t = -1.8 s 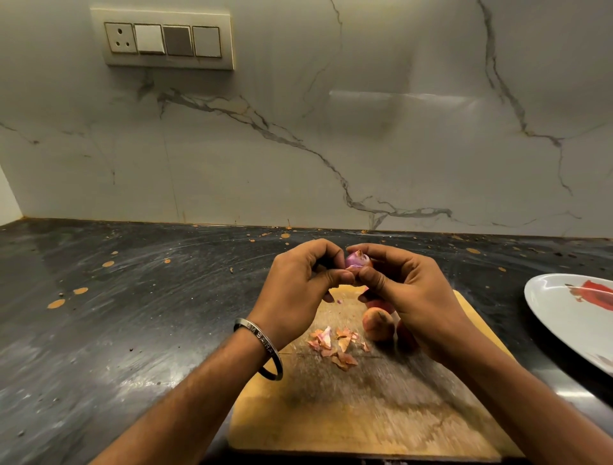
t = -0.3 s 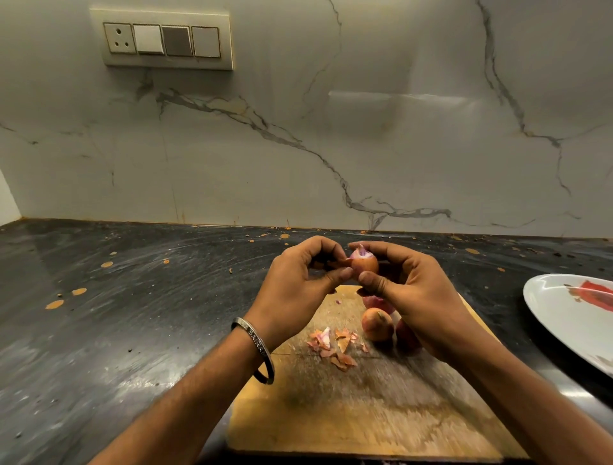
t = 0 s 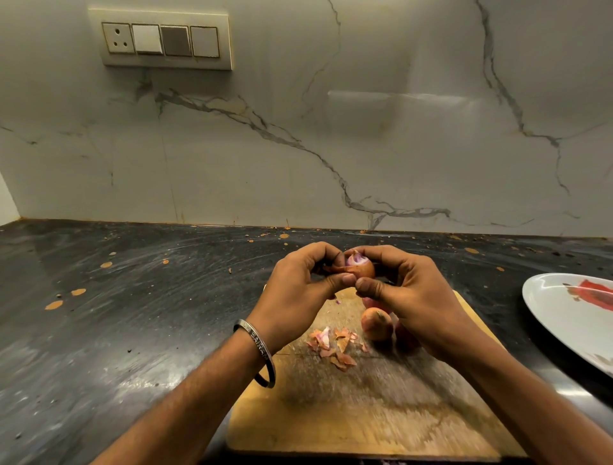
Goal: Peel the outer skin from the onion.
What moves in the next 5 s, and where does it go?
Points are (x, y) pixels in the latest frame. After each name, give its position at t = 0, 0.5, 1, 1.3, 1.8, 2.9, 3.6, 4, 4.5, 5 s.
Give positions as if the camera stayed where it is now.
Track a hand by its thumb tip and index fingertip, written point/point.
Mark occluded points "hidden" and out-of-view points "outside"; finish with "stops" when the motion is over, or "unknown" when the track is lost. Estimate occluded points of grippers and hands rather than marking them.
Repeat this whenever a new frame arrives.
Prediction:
small red onion: (359, 267) (365, 266) (366, 265) (365, 267) (356, 263) (356, 264) (359, 262) (360, 263) (365, 257) (373, 255)
left hand: (350, 278)/(349, 268) (352, 275)/(350, 262) (354, 276)/(352, 266) (351, 277)/(350, 270) (347, 270)/(344, 255) (348, 277)/(348, 266) (352, 267)/(348, 257) (347, 270)/(347, 264) (356, 270)/(354, 256) (343, 272)/(350, 269)
right hand: (355, 288)/(350, 250) (355, 289)/(354, 255) (356, 294)/(356, 251) (352, 290)/(356, 256) (365, 265)/(348, 249) (360, 269)/(346, 258) (369, 260)/(351, 255) (368, 266)/(354, 253) (373, 257)/(362, 237) (387, 240)/(367, 247)

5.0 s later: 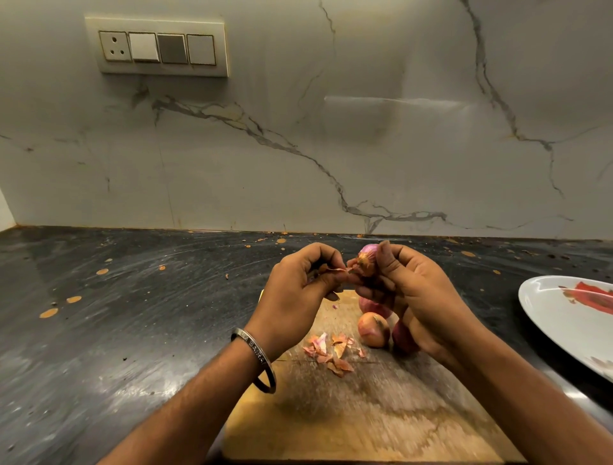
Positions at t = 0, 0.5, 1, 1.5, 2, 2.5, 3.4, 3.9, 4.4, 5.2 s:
small red onion: (369, 260) (375, 259) (360, 268) (360, 269) (358, 267) (352, 270) (356, 274) (352, 274) (359, 270) (352, 272)
left hand: (338, 278)/(346, 274) (376, 327)/(362, 319) (353, 281)/(345, 258) (356, 286)/(352, 254) (360, 291)/(352, 248) (338, 271)/(344, 257) (339, 273)/(347, 255) (320, 277)/(332, 276) (350, 287)/(346, 260) (339, 273)/(343, 255)
right hand: (382, 245)/(363, 252) (391, 239)/(370, 242) (374, 248)/(346, 255) (376, 248)/(348, 276) (367, 257)/(351, 268) (364, 265)/(349, 269) (350, 287)/(348, 262) (348, 290)/(347, 261) (356, 284)/(361, 262) (344, 286)/(355, 271)

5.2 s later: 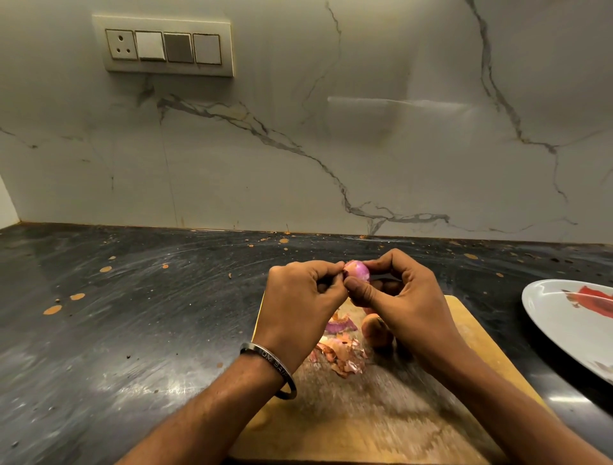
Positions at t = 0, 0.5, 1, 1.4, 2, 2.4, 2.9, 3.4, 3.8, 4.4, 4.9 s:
left hand: (344, 274)/(347, 256) (338, 271)/(343, 258) (341, 271)/(344, 256) (342, 271)/(342, 259) (325, 273)/(343, 272) (340, 272)/(347, 252) (360, 291)/(351, 268) (357, 293)/(352, 280) (358, 292)/(354, 274) (360, 290)/(351, 270) (349, 288)/(348, 273)
right hand: (349, 287)/(360, 273) (354, 283)/(358, 267) (359, 276)/(355, 253) (356, 275)/(352, 248) (369, 268)/(357, 246) (360, 278)/(355, 255) (368, 271)/(356, 259) (366, 272)/(350, 268) (372, 266)/(349, 258) (371, 267)/(357, 259) (365, 275)/(352, 262)

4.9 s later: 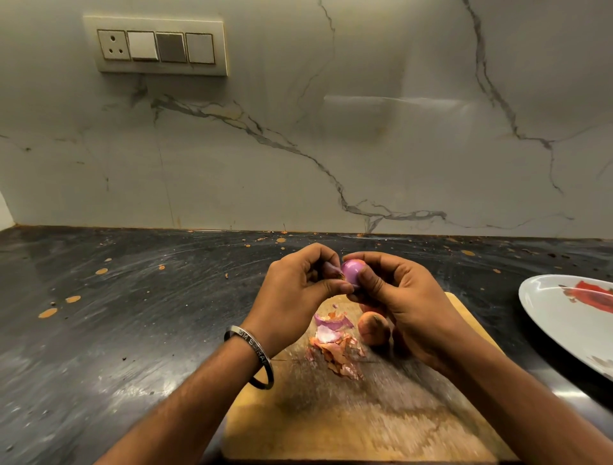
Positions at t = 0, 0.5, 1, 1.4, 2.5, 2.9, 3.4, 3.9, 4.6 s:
small red onion: (354, 272) (356, 271) (359, 269) (362, 267) (358, 267) (358, 267) (354, 269) (356, 261) (365, 252)
left hand: (345, 286)/(343, 271) (344, 281)/(340, 268) (328, 261)/(329, 256) (346, 297)/(350, 307) (345, 277)/(342, 262) (342, 276)/(344, 270) (350, 281)/(345, 269) (346, 273)/(342, 265) (331, 273)/(338, 271)
right hand: (360, 273)/(348, 260) (361, 274)/(350, 255) (355, 269)/(355, 256) (370, 250)/(352, 266) (358, 278)/(347, 248) (358, 276)/(347, 253) (364, 261)/(344, 269) (367, 258)/(343, 260) (375, 248)/(352, 256)

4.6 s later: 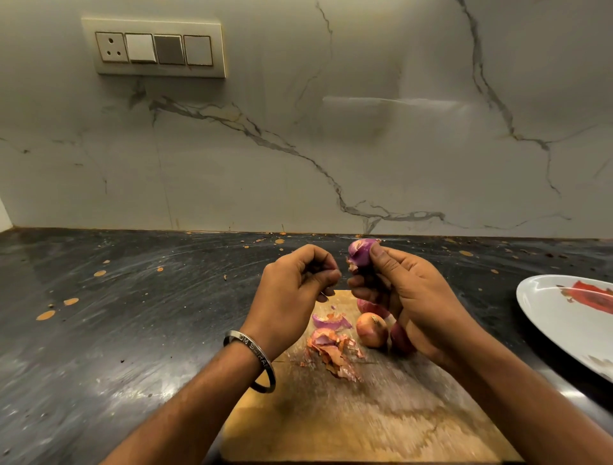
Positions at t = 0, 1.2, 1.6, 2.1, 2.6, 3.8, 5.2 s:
small red onion: (363, 253) (351, 268) (359, 264) (353, 269) (346, 275) stops
left hand: (329, 275)/(336, 273) (321, 262)/(331, 258) (343, 285)/(345, 274) (337, 275)/(342, 255) (333, 270)/(339, 255) (337, 272)/(338, 260) (322, 274)/(333, 261)
right hand: (372, 250)/(350, 257) (357, 272)/(349, 247) (366, 265)/(356, 253) (365, 265)/(355, 256) (343, 288)/(340, 267) (343, 294)/(341, 259) (347, 292)/(344, 251)

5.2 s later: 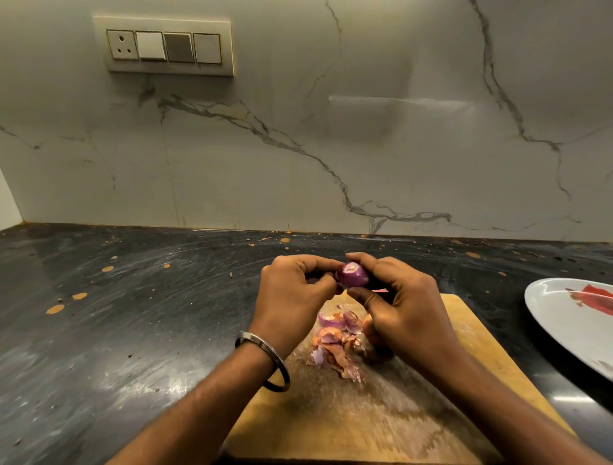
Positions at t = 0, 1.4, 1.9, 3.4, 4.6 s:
left hand: (329, 273)/(340, 261) (341, 272)/(352, 267) (333, 269)/(344, 274) (349, 281)/(351, 273) (354, 277)/(356, 261)
right hand: (353, 292)/(351, 250) (370, 251)/(355, 293) (368, 253)/(355, 291) (343, 302)/(348, 267) (365, 294)/(350, 262)

